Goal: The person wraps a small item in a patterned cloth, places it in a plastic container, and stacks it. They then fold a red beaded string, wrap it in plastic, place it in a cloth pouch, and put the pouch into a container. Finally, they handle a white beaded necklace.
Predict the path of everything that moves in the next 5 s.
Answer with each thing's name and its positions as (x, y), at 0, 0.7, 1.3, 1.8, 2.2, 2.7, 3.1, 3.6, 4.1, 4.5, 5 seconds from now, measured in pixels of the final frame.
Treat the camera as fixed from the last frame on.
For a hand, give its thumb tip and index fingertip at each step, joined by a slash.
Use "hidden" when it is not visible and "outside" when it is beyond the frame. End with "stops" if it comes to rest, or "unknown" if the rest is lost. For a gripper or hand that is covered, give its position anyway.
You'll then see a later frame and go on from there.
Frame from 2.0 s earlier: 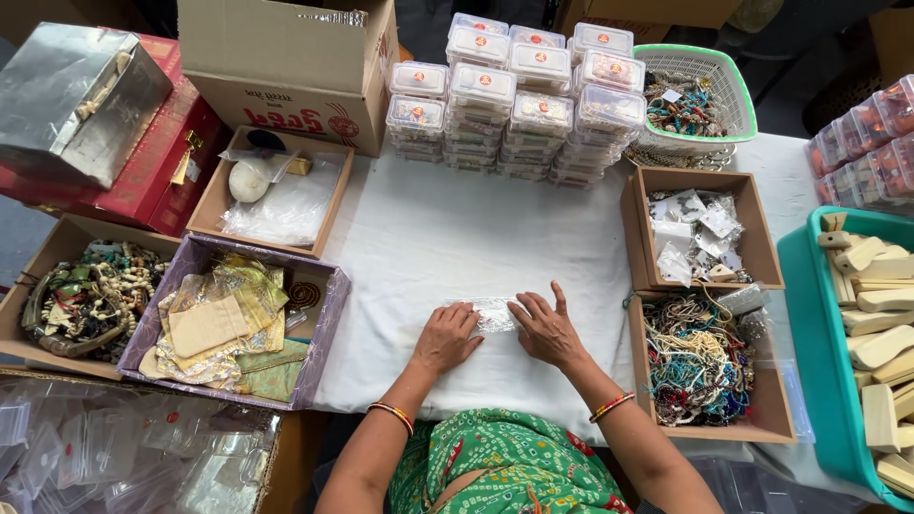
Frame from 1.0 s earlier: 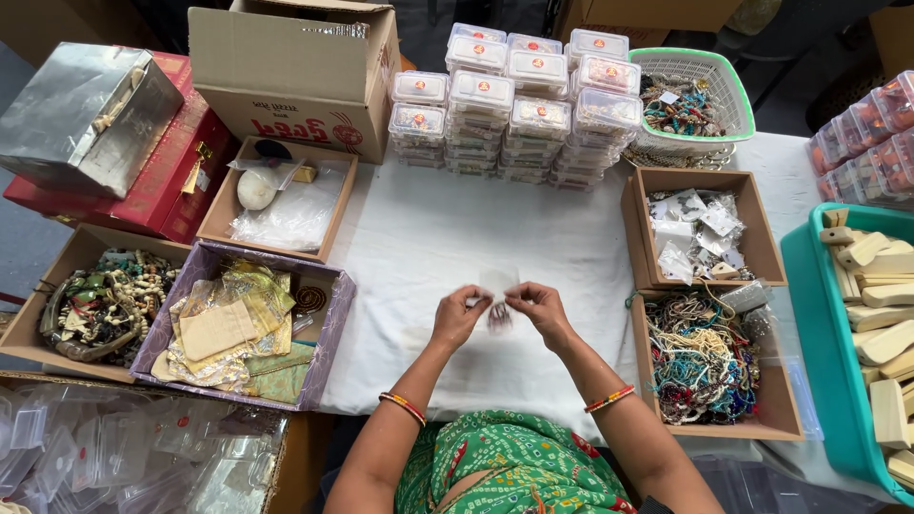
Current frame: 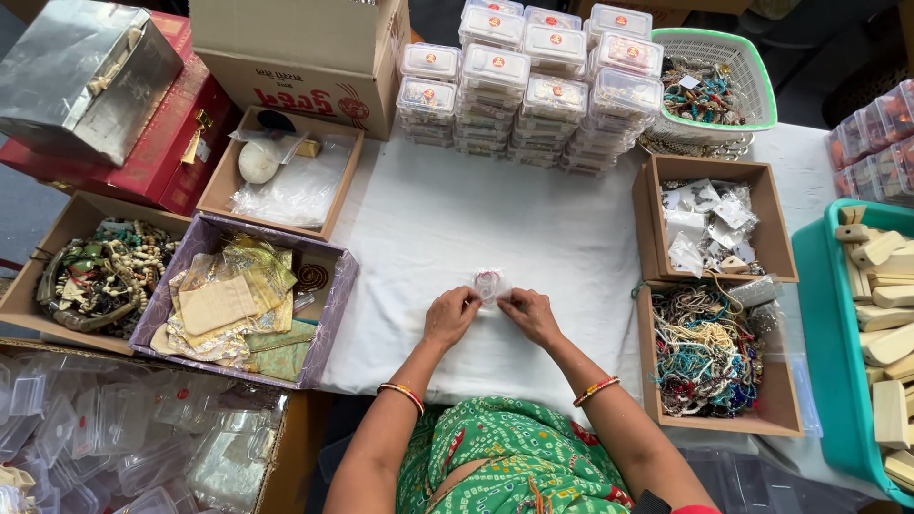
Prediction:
left hand: (478, 301)/(475, 301) (474, 321)/(469, 320) (476, 315)/(468, 299) (481, 318)/(486, 298) (485, 322)/(481, 303) (477, 281)/(474, 278) (490, 294)/(476, 275) (484, 323)/(489, 302) (492, 336)/(492, 295) (491, 334)/(492, 296) (484, 322)/(482, 315)
right hand: (499, 304)/(502, 302) (498, 318)/(503, 319) (499, 314)/(501, 307) (503, 331)/(498, 310) (494, 327)/(495, 303) (501, 288)/(501, 281) (501, 290)/(504, 285) (504, 319)/(500, 310) (503, 327)/(494, 311) stops

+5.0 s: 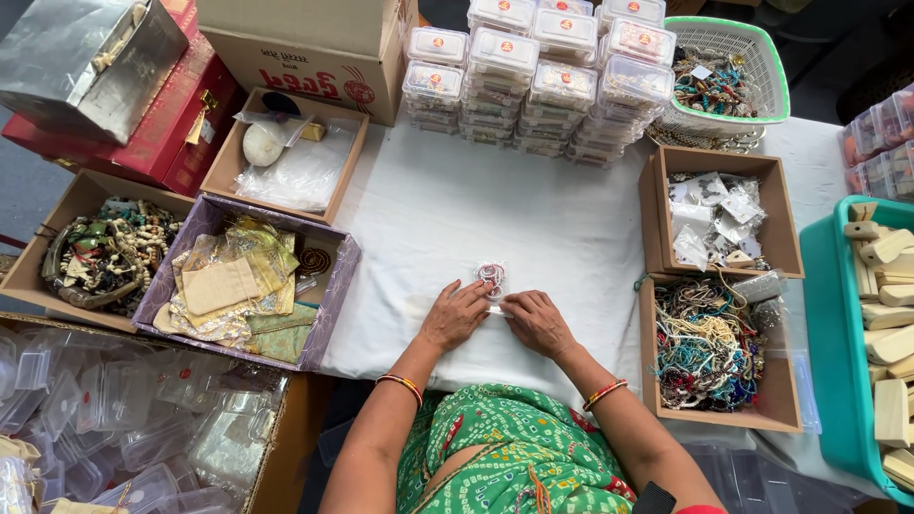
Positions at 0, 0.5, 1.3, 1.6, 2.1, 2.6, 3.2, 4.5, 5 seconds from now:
red beaded string in clear plastic bag: (491, 281) (494, 279) (499, 272) (495, 286) (498, 296) (498, 297) (504, 295) (493, 318) (505, 338)
sheer pale yellow cloth pouch: hidden hidden hidden hidden hidden hidden hidden (440, 235) (475, 262)
left hand: (488, 314)/(485, 307) (487, 282)/(482, 277) (487, 274)/(481, 273) (496, 273)/(487, 282) (492, 287)/(479, 269) (491, 296)/(496, 283) (412, 263)/(412, 249) (454, 264)/(451, 258) (481, 280)/(484, 278)
right hand: (508, 321)/(503, 304) (507, 283)/(507, 279) (503, 293)/(494, 281) (509, 270)/(506, 258) (516, 285)/(516, 277) (516, 279)/(508, 274) (515, 283)/(508, 277) (498, 304)/(493, 280) (500, 325)/(494, 290)

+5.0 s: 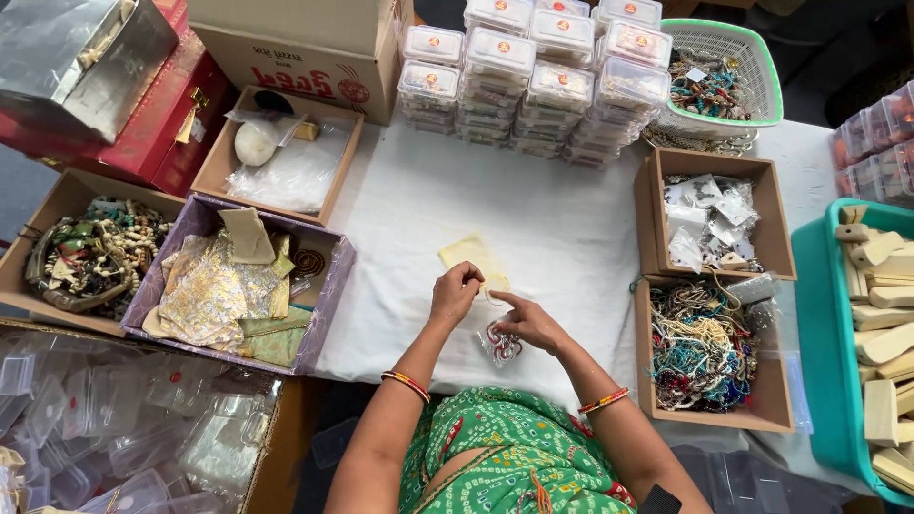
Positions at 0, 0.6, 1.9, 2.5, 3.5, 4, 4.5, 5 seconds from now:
red beaded string in clear plastic bag: (501, 341) (516, 342) (502, 307) (499, 324) (499, 315) (503, 305) (506, 300) (495, 304)
left hand: (478, 282)/(481, 281) (479, 292)/(488, 282) (480, 306)/(486, 297) (474, 306)/(492, 292) (479, 305)/(492, 292) (479, 305)/(486, 290) (488, 306)/(493, 291) (485, 285)/(449, 272)
right hand: (497, 328)/(491, 293) (507, 331)/(501, 322) (513, 289)/(526, 287) (500, 302)/(500, 297) (503, 297)/(503, 293) (518, 284)/(523, 287) (521, 280)/(525, 285) (508, 285)/(517, 284)

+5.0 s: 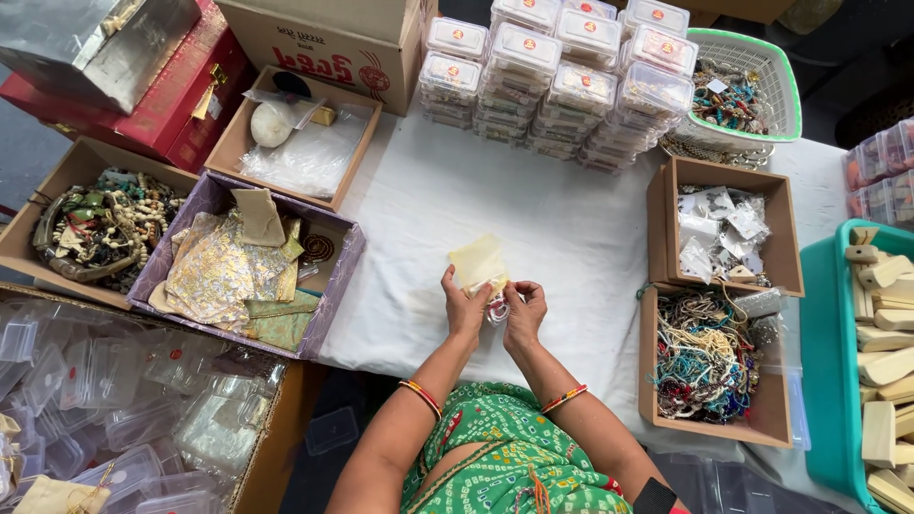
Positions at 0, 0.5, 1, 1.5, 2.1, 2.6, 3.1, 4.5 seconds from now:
red beaded string in clear plastic bag: (496, 303) (492, 298) (494, 287) (493, 288) (494, 282) (496, 269) (499, 257) (497, 306)
sheer pale yellow cloth pouch: (478, 266) (484, 266) (498, 267) (498, 272) (498, 271) (496, 269) (498, 267) (497, 300)
left hand: (488, 283)/(451, 268) (491, 283)/(450, 259) (491, 290)/(467, 264) (478, 297)/(475, 298) (481, 301)/(479, 303) (481, 308)/(478, 303) (485, 307)/(481, 290) (499, 299)/(498, 287)
right hand: (510, 284)/(518, 283) (503, 293)/(518, 277) (507, 296)/(516, 291) (490, 308)/(502, 298) (494, 311)/(500, 297) (498, 297)/(494, 278) (506, 286)/(501, 274) (525, 268)/(525, 262)

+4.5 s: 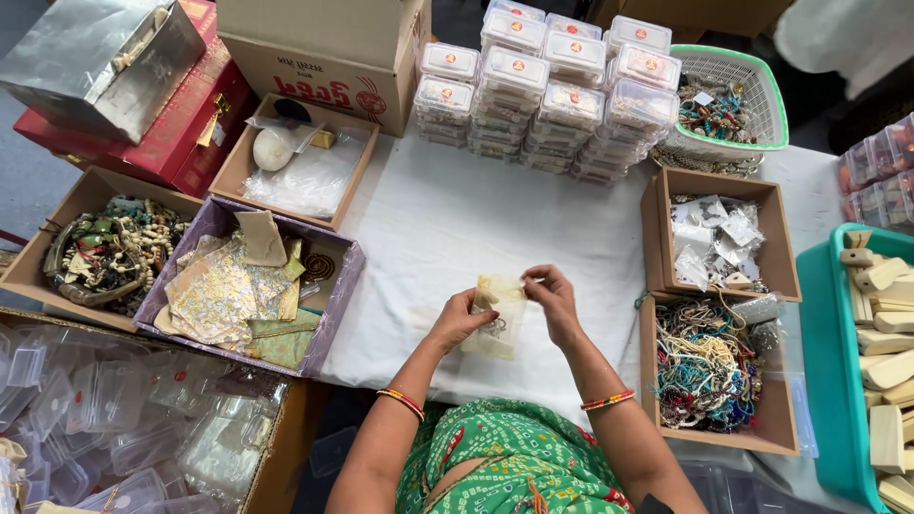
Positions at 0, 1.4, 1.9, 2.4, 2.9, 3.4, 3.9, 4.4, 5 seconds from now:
left hand: (497, 314)/(496, 303) (496, 303)/(498, 301) (493, 298)/(494, 297) (485, 276)/(489, 273) (488, 292)/(484, 286) (486, 296)/(488, 291) (489, 325)/(491, 311) (487, 324)/(482, 317) (487, 319)/(468, 311)
right hand: (522, 283)/(521, 277) (504, 305)/(503, 304) (511, 302)/(507, 299) (513, 284)/(515, 282) (509, 293)/(512, 286) (510, 310)/(513, 299) (509, 318)/(508, 316) (500, 332)/(498, 321) (504, 335)/(507, 330)

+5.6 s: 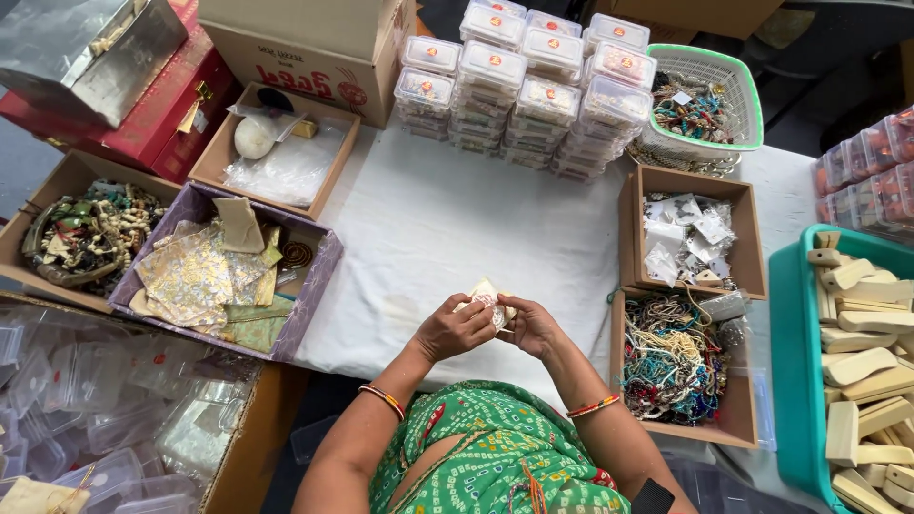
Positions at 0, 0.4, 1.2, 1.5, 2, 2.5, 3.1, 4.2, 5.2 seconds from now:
red beaded string in clear plastic bag: (486, 304) (437, 306) (443, 292) (440, 303) (436, 305) (432, 306) (446, 304) hidden hidden
sheer pale yellow cloth pouch: (486, 303) (437, 303) (442, 295) (439, 304) (435, 306) (432, 307) (445, 304) (501, 310) (493, 313)
clear plastic hinged container: hidden hidden (136, 496) (136, 496) (136, 496) (167, 489) (45, 228) (495, 297) (490, 297)
left hand: (488, 324)/(486, 324) (439, 327)/(433, 328) (217, 399)/(166, 390) (272, 407)/(232, 398) (245, 395)/(232, 397) (179, 487)/(136, 450) (71, 285)/(29, 267) (506, 276)/(503, 255) (480, 329)/(481, 319)
right hand: (505, 292)/(493, 300) (461, 299)/(459, 297) (453, 289)/(458, 285) (450, 299)/(455, 293) (447, 302)/(452, 296) (445, 301)/(449, 295) (459, 301)/(464, 294) (505, 311)/(507, 303) (507, 327)/(503, 320)

